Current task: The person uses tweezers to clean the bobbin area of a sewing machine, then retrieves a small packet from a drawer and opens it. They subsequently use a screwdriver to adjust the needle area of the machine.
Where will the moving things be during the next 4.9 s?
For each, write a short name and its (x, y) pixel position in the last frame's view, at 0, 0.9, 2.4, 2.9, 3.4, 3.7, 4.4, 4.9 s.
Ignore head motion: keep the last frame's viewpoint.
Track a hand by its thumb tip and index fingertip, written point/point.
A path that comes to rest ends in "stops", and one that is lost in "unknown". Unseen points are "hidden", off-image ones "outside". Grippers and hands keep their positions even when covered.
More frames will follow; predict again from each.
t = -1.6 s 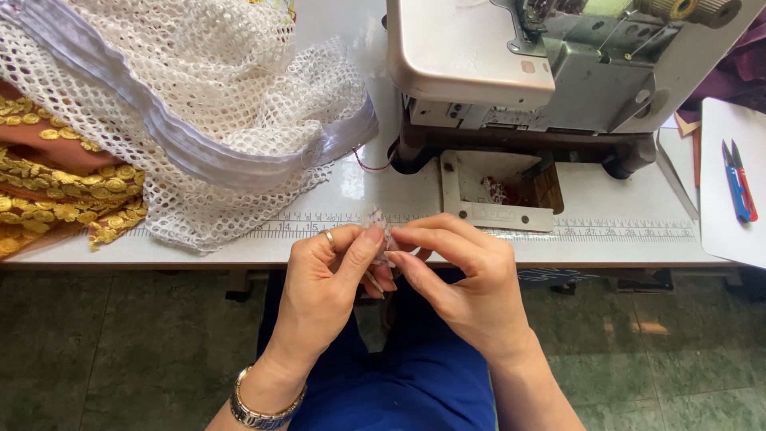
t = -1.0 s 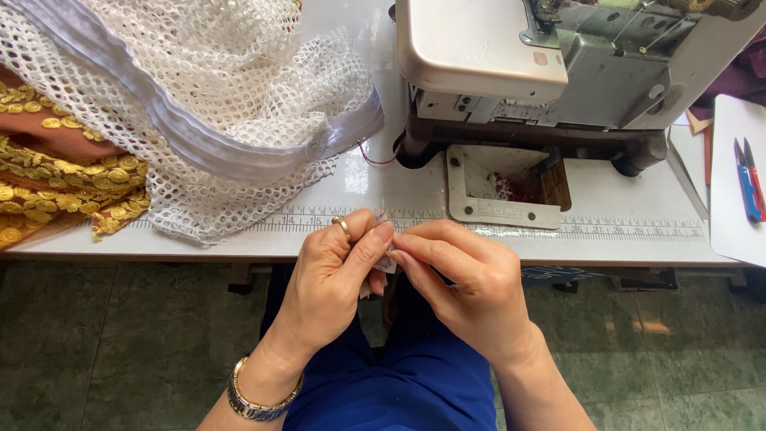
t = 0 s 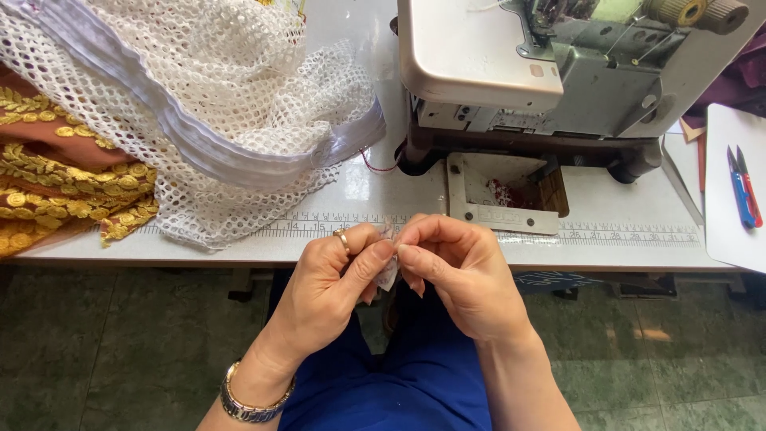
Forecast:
small clear needle packet: (388, 266) outside hidden hidden hidden hidden hidden hidden
thin sewing machine needle: (396, 250) hidden (535, 79) (536, 90) (534, 96) (511, 134) (470, 226) hidden
left hand: (389, 244)/(370, 284) outside unknown
right hand: (402, 249)/(401, 252) (470, 182)/(471, 187) (550, 93)/(534, 76) (556, 89)/(535, 74) (548, 91)/(534, 76) (536, 147)/(550, 134) (477, 233)/(478, 231) (246, 222)/(257, 233)

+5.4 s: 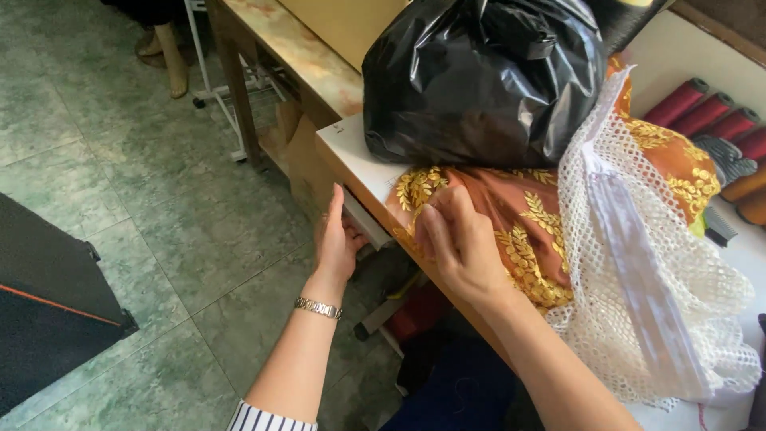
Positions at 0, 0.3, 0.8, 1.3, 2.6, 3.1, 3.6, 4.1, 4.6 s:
yellow-handled screwdriver: hidden (344, 202) (344, 202) hidden (512, 355) outside outside outside outside
left hand: (338, 184)/(342, 202) (322, 204)/(331, 221) (353, 216)/(303, 203) (347, 214)/(350, 222) (484, 354)/(510, 378) outside outside outside outside
right hand: (429, 210)/(426, 219) (445, 196)/(437, 199) (446, 188)/(437, 196) (447, 189)/(439, 196) outside outside outside outside outside

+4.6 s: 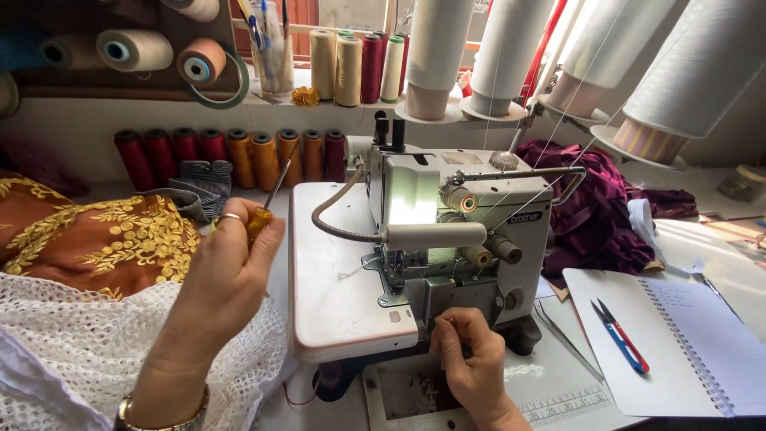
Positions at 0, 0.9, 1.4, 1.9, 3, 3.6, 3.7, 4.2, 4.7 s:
yellow-handled screwdriver: (263, 214) (295, 330) (358, 89) (408, 84) (412, 108) (408, 113) (408, 114) (282, 89) (359, 308)
left hand: (284, 222)/(276, 226) (333, 275)/(332, 277) (398, 106)/(360, 119) (425, 120)/(390, 104) (429, 138)/(408, 129) (428, 144)/(397, 137) (428, 142)/(400, 139) (315, 79)/(304, 115) (340, 291)/(371, 282)
right hand: (441, 324)/(439, 326) (443, 327)/(440, 329) (441, 325)/(438, 326) (441, 320)/(440, 324) (442, 314)/(439, 318) (444, 309)/(439, 316) (444, 309)/(440, 317) (446, 319)/(446, 321) (445, 326)/(446, 327)

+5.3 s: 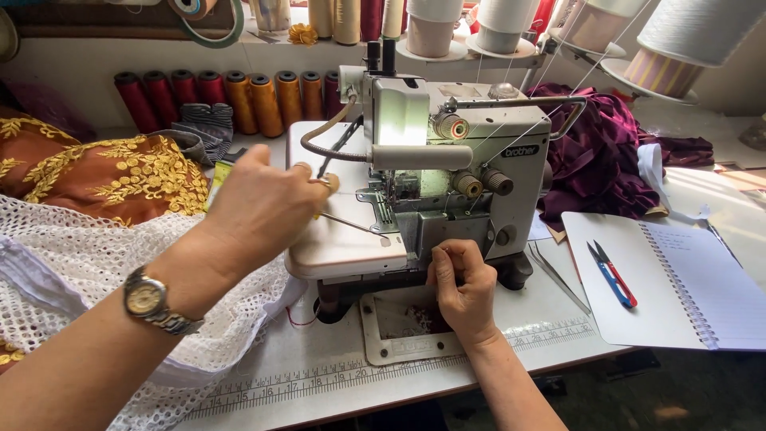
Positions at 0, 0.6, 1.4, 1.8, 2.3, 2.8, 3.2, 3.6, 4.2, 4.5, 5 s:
yellow-handled screwdriver: (323, 214) (286, 215) (324, 201) (329, 200) (339, 197) stops
metal presser foot arm: (334, 150) (294, 131) stops
left hand: (310, 195)/(315, 200) (298, 230)/(288, 215) (328, 211)/(318, 195) (334, 209)/(323, 196) (349, 202)/(320, 210) (346, 210)/(317, 193) (334, 213)/(319, 189) (358, 208)/(313, 215) (342, 210)/(314, 196) (361, 212)/(315, 212) (355, 216)/(316, 203)

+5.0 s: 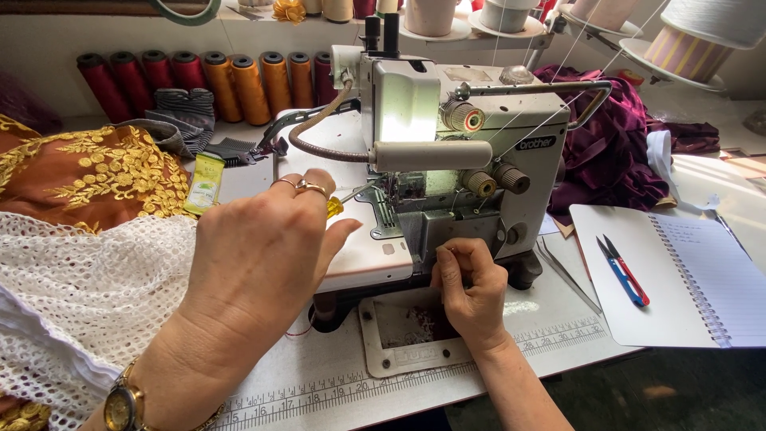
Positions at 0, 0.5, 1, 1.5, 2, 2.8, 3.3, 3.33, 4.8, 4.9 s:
yellow-handled screwdriver: (335, 206) (333, 206) (332, 207) (319, 208) (330, 280) (350, 340) (446, 284) (455, 274) (450, 215) (449, 215)
thin sewing machine needle: hidden hidden hidden hidden (423, 270) (402, 344) hidden hidden (387, 208) (386, 209)
left hand: (353, 222)/(308, 208) (356, 215)/(306, 223) (351, 217)/(305, 220) (336, 216)/(293, 220) (341, 291)/(353, 245) (389, 354)/(385, 368) (405, 327)/(403, 330) (399, 310)/(397, 314) (383, 218)/(380, 232) (383, 218)/(380, 233)
right hand: (440, 254)/(441, 255) (440, 254)/(441, 256) (440, 255)/(441, 256) (440, 254)/(442, 256) (444, 260)/(434, 268) (428, 306)/(393, 297) (467, 257)/(455, 265) (480, 246)/(466, 252) (399, 198)/(397, 207) (399, 199)/(397, 208)

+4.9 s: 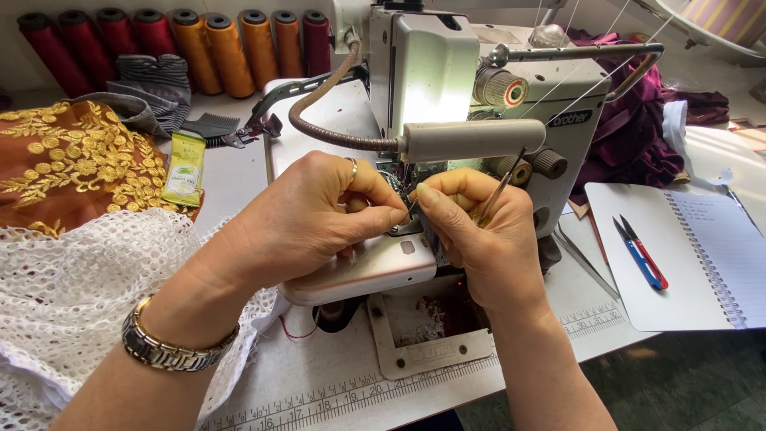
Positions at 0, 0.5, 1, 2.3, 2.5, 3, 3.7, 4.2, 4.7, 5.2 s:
yellow-handled screwdriver: (485, 211) (485, 210) (483, 211) (521, 224) (509, 254) (513, 231) stops
thin sewing machine needle: (408, 204) (411, 206) (411, 209) (399, 187) (398, 182) (400, 182) (404, 176) stops
left hand: (405, 215)/(401, 233) (403, 218)/(401, 234) (407, 215)/(405, 230) (399, 191)/(390, 208) (396, 181)/(385, 205) (381, 192)/(366, 211) (372, 182)/(336, 171) (376, 184)/(341, 177) (380, 186)/(354, 205) (387, 176)/(380, 200)
right hand: (423, 192)/(420, 202) (423, 192)/(417, 203) (422, 194)/(415, 204) (476, 200)/(465, 202) (503, 241)/(476, 245) (503, 236)/(464, 239) (504, 239)/(466, 249) stops

